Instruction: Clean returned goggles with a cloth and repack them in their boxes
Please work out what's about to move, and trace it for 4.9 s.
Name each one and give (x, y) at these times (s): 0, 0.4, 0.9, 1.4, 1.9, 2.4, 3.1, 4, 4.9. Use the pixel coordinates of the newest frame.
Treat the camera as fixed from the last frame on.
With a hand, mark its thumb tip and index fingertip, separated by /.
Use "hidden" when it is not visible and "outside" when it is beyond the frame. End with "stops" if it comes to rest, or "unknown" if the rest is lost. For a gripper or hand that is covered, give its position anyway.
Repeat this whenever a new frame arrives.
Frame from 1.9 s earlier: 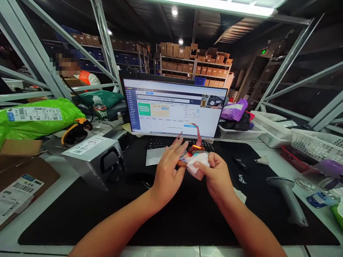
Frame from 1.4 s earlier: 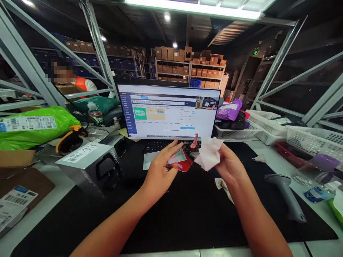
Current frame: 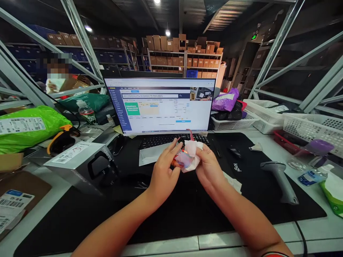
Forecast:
mirrored goggles with pink arms: (185, 155) (184, 156) (178, 154) (181, 166) (183, 165) (184, 171) (187, 177) (206, 150) (185, 149)
white cleaning cloth: (191, 155) (192, 157) (210, 142) (189, 170) (190, 172) (198, 180) (203, 189) (217, 162) (182, 169)
left hand: (174, 164)/(183, 143) (176, 164)/(183, 144) (168, 160)/(178, 140) (174, 169)/(182, 166) (174, 163)/(183, 152) (172, 166)/(183, 156) (172, 169)/(184, 163) (173, 165)/(162, 136) (178, 167)/(180, 153)
right hand: (192, 146)/(198, 149) (190, 153)/(205, 162) (214, 133)/(223, 141) (187, 170)/(202, 173) (186, 173)/(204, 170) (194, 183)/(210, 172) (198, 192)/(216, 177) (212, 158)/(235, 162) (179, 174)/(196, 178)

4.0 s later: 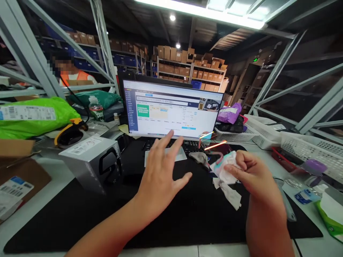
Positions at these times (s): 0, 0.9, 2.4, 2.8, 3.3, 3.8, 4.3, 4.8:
mirrored goggles with pink arms: (217, 156) (197, 153) (205, 162) (199, 151) (204, 160) (208, 175) (199, 164) (207, 179)
white cleaning cloth: (227, 168) (193, 172) (217, 160) (196, 171) (216, 159) (234, 152) (200, 183) (227, 169)
left hand: (186, 167)/(183, 138) (188, 170)/(192, 157) (196, 170)/(202, 169) (190, 166)/(191, 164) (192, 166)/(198, 166) (195, 179)/(202, 178) (194, 176)/(192, 181) (191, 177)/(196, 181)
right hand: (223, 163)/(243, 169) (191, 176)/(207, 182) (222, 152)/(230, 161) (193, 169)/(206, 187) (222, 154)/(234, 158) (238, 157)/(251, 166) (202, 181)/(210, 180) (226, 169)/(239, 167)

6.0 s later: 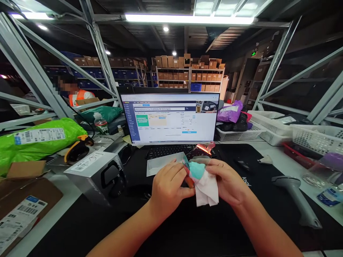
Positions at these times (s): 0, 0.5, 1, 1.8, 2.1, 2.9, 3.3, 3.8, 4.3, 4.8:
mirrored goggles with pink arms: (197, 161) (197, 164) (205, 165) (200, 168) (202, 169) (190, 159) (186, 157) (187, 160) (194, 166) (175, 149)
white cleaning cloth: (206, 187) (200, 189) (210, 172) (200, 183) (201, 185) (190, 179) (189, 186) (201, 169) (194, 174) (200, 175)
left hand: (193, 178)/(190, 176) (193, 176)/(193, 173) (202, 183)/(196, 182) (205, 200)/(191, 181) (208, 200)/(194, 182) (195, 179)/(191, 181) (193, 178)/(188, 180) (187, 180)/(191, 166) (202, 186)/(197, 174) (184, 165)/(182, 162)
right hand: (203, 168)/(197, 162) (196, 180)/(197, 169) (212, 156)/(210, 155) (199, 186)/(199, 175) (200, 185)/(203, 182) (193, 181)/(193, 177) (190, 185)/(185, 187) (203, 168)/(195, 167) (187, 176)/(192, 169) (202, 171)/(201, 160)

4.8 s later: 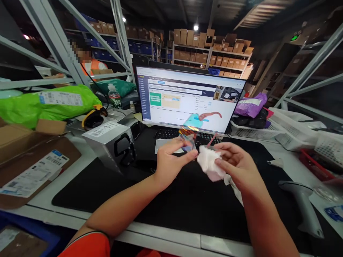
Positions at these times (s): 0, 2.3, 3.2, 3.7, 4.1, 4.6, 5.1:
mirrored goggles with pink arms: (190, 132) (184, 171) (178, 154) (182, 154) (193, 160) (197, 165) (197, 167)
white cleaning cloth: (211, 163) (208, 172) (225, 157) (203, 167) (227, 160) (211, 167) (213, 175)
left hand: (197, 150)/(194, 147) (213, 179)/(212, 152) (191, 156)/(197, 141) (199, 172)/(214, 150) (206, 178)/(217, 155) (206, 181)/(218, 177) (207, 176)/(216, 169)
right hand: (214, 159)/(215, 149) (212, 162)/(205, 160) (235, 157)/(238, 153) (204, 174)/(196, 167) (233, 152)/(239, 145) (209, 172)/(206, 153) (207, 167)/(217, 164)

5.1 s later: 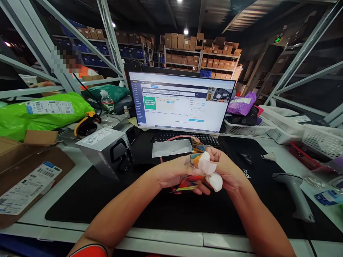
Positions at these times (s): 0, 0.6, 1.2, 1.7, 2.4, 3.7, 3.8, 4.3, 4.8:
mirrored goggles with pink arms: (194, 166) (204, 147) (203, 142) (204, 141) (208, 149) (190, 129) (182, 124) (195, 136) (199, 148)
white cleaning cloth: (210, 171) (213, 159) (200, 167) (208, 162) (221, 153) (310, 187) stops
left hand: (203, 173)/(212, 167) (193, 161)/(197, 145) (190, 157)/(195, 143) (193, 158)/(197, 145) (193, 158)/(201, 150) (191, 149)/(184, 132) (189, 144)/(177, 129) (200, 162)/(187, 135) (184, 141)/(184, 142)
right hand: (203, 165)/(214, 162) (213, 149)/(221, 152) (196, 158)/(213, 165) (204, 154)/(216, 160) (221, 140)/(227, 146) (263, 140)/(262, 135) (236, 140)/(235, 132) (210, 146)/(205, 141) (223, 145)/(215, 142)

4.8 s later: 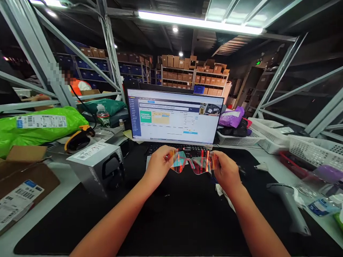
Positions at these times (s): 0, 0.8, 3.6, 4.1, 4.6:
translucent white protective sleeve: (150, 162) (150, 162) (168, 146) (152, 173) (157, 172)
left hand: (178, 154)/(178, 155) (179, 157)/(172, 148) (160, 151)/(159, 154) (146, 190)/(148, 186) (164, 185)/(159, 176)
right hand: (215, 157)/(207, 155) (207, 157)/(207, 155) unknown

